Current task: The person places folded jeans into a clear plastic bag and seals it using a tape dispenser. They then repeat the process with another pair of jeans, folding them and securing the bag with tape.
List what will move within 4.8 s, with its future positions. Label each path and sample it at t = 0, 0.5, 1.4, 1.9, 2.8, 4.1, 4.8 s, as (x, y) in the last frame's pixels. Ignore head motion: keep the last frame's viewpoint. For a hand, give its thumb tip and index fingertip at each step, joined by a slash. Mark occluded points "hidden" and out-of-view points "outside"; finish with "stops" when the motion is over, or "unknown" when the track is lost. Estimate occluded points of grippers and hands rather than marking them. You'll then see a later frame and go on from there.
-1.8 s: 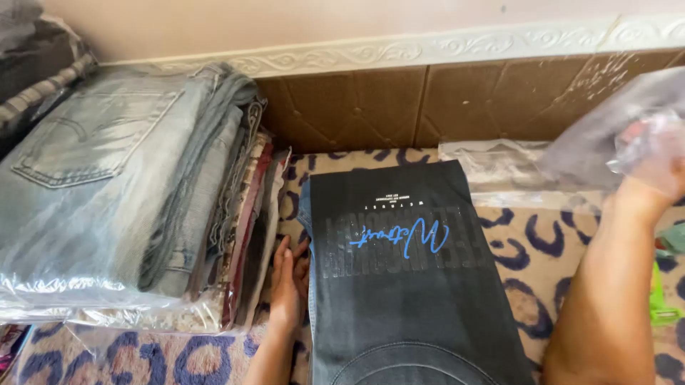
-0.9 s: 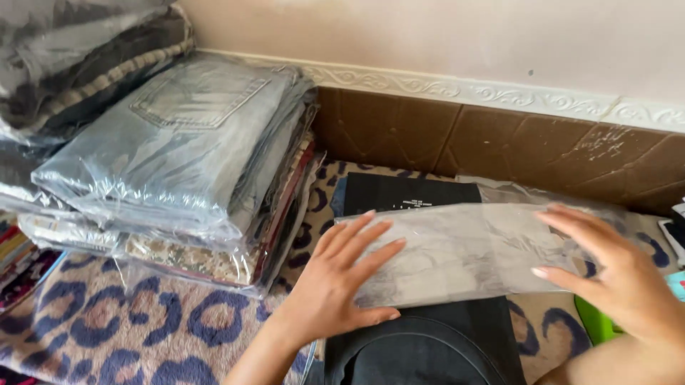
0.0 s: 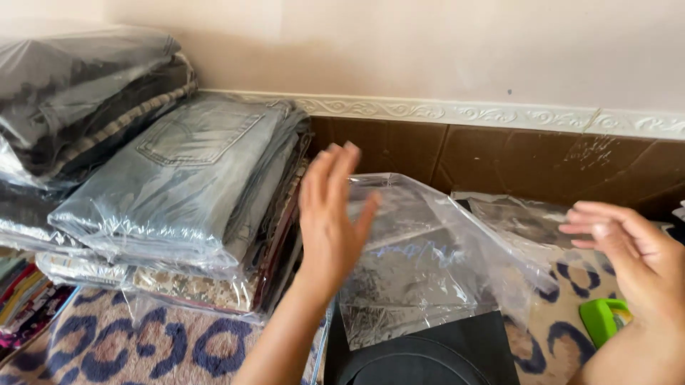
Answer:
clear plastic bag: (433, 257) (429, 260) (453, 265) (464, 264) (455, 257) (450, 260) (453, 252)
left hand: (374, 190)/(351, 151) (380, 236)/(381, 231) (359, 249)/(366, 276) (393, 294)/(376, 291) (392, 301)/(394, 274) (432, 289)/(427, 249) (427, 277)/(426, 255)
right hand: (598, 226)/(579, 207) (533, 245)/(523, 252) (558, 363)/(532, 274) (570, 362)/(546, 269) unknown

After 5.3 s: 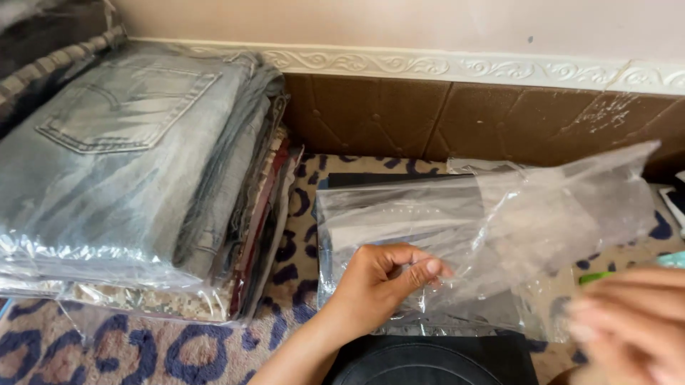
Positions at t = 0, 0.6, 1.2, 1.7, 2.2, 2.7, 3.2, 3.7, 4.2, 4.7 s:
left hand: (439, 267)/(448, 275) (450, 283)/(437, 297) (454, 291)/(449, 305) (449, 290)/(465, 285) (446, 287)/(466, 289) (451, 299)/(455, 320) (447, 290)/(431, 336) (449, 286)/(415, 337) (449, 281)/(419, 334) (450, 291)/(455, 309)
right hand: (538, 330)/(538, 310) (448, 291)/(464, 292) (467, 287)/(468, 293) (464, 296)/(473, 294) (499, 285)/(500, 285) (466, 309)/(465, 292) (465, 309)/(463, 303) (468, 305)/(467, 302) (465, 297)/(465, 286) (461, 304)/(458, 297)

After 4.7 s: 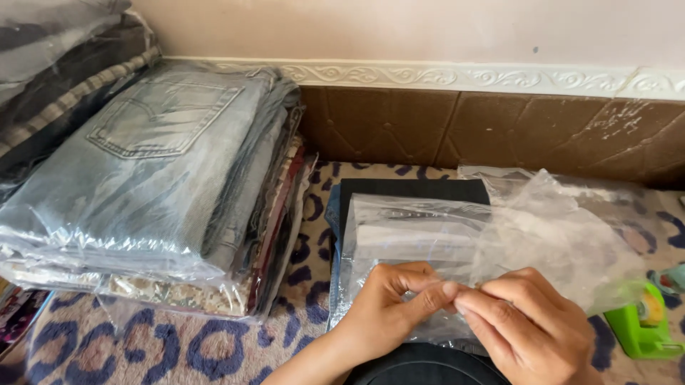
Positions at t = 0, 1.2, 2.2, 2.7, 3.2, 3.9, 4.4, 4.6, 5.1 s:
clear plastic bag: (487, 244) (476, 246) (465, 264) (474, 274) outside (502, 141) (622, 13) (468, 144) (405, 73)
left hand: (454, 288)/(459, 307) (443, 283)/(479, 263) (479, 358)/(478, 356) (379, 321)/(347, 309) (364, 53)/(350, 17) (376, 137)/(393, 133) (308, 64)/outside (346, 157)/(347, 131) (357, 156)/(352, 150)
right hand: (464, 300)/(461, 293) (464, 301)/(462, 296) (471, 362)/(464, 277) (613, 304)/(613, 301) outside (676, 143)/(599, 108) unknown

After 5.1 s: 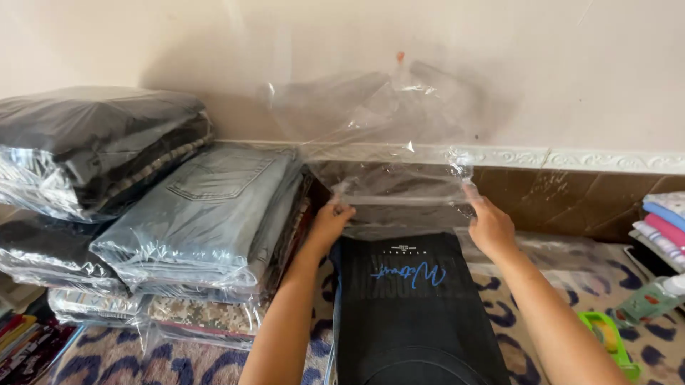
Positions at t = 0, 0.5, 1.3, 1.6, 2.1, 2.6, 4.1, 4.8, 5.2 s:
clear plastic bag: (385, 150) (386, 194) (384, 209) (378, 211) (389, 216) (384, 214) (392, 205) stops
folded clothes stack with black printed T-shirt: (412, 315) (414, 323) (413, 325) (413, 331) (420, 332) (416, 321) (420, 302) stops
left hand: (352, 209)/(348, 206) (332, 251)/(333, 246) (323, 258)/(331, 262) (323, 283)/(332, 272) (333, 276)/(335, 288) (336, 265)/(339, 261) (355, 233)/(348, 224) (357, 236)/(347, 237) (343, 245)/(363, 231)
right hand: (473, 217)/(463, 186) (457, 266)/(458, 254) (463, 269)/(472, 269) (467, 274)/(472, 263) (469, 272)/(476, 269) (462, 262)/(461, 261) (455, 235)/(450, 228) (462, 247)/(449, 243) (474, 252)/(450, 237)

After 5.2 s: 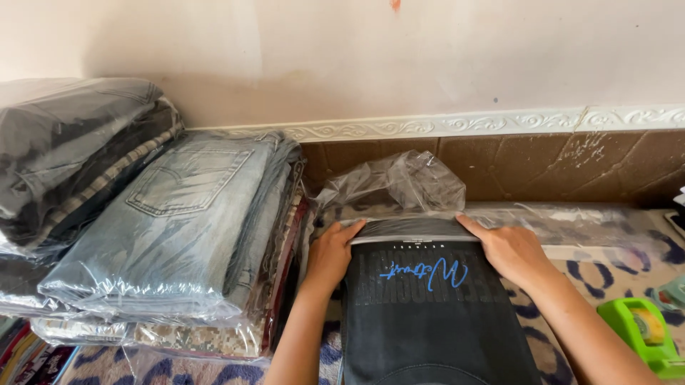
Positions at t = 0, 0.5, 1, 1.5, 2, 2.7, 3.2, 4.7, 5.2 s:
clear plastic bag: (396, 196) (400, 205) (400, 204) (400, 204) (401, 204) (407, 206) (409, 214) (413, 242) (418, 252)
left hand: (345, 239)/(366, 223) (357, 284)/(346, 262) (342, 302)/(343, 292) (349, 290)/(340, 293) (332, 292)/(338, 289) (351, 311)/(342, 303) (334, 311)/(339, 309) (365, 289)/(338, 277) (343, 346)/(341, 329)
right hand: (491, 239)/(463, 222) (503, 274)/(496, 267) (489, 282)/(493, 282) (490, 295)/(482, 281) (485, 288)/(487, 274) (502, 320)/(503, 319) (508, 294)/(511, 305) (494, 276)/(489, 280) (523, 346)/(523, 324)

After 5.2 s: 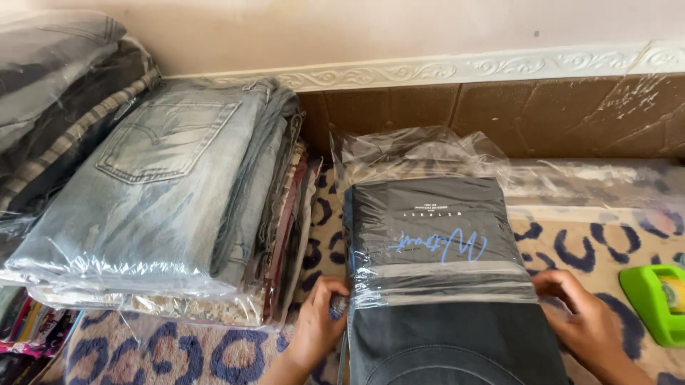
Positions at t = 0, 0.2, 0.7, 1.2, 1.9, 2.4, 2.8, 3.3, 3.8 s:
clear plastic bag: (426, 214) (427, 210) (423, 212) (418, 212) (429, 223) (437, 241) (432, 240) (435, 265) (437, 266)
left hand: (345, 309)/(343, 294) (338, 297)/(341, 285) (343, 306)/(346, 299) (351, 309)/(345, 294) (339, 314)/(333, 320) (326, 348)/(324, 330) (369, 210)/(367, 214) (372, 295)/(353, 257) (360, 214)/(359, 210)
right hand: (532, 309)/(534, 288) (531, 298)/(537, 281) (509, 306)/(499, 293) (499, 303)/(494, 284) (545, 315)/(560, 340) (569, 371)/(574, 353) (475, 212)/(480, 199) (521, 289)/(511, 253) (497, 207)/(480, 206)

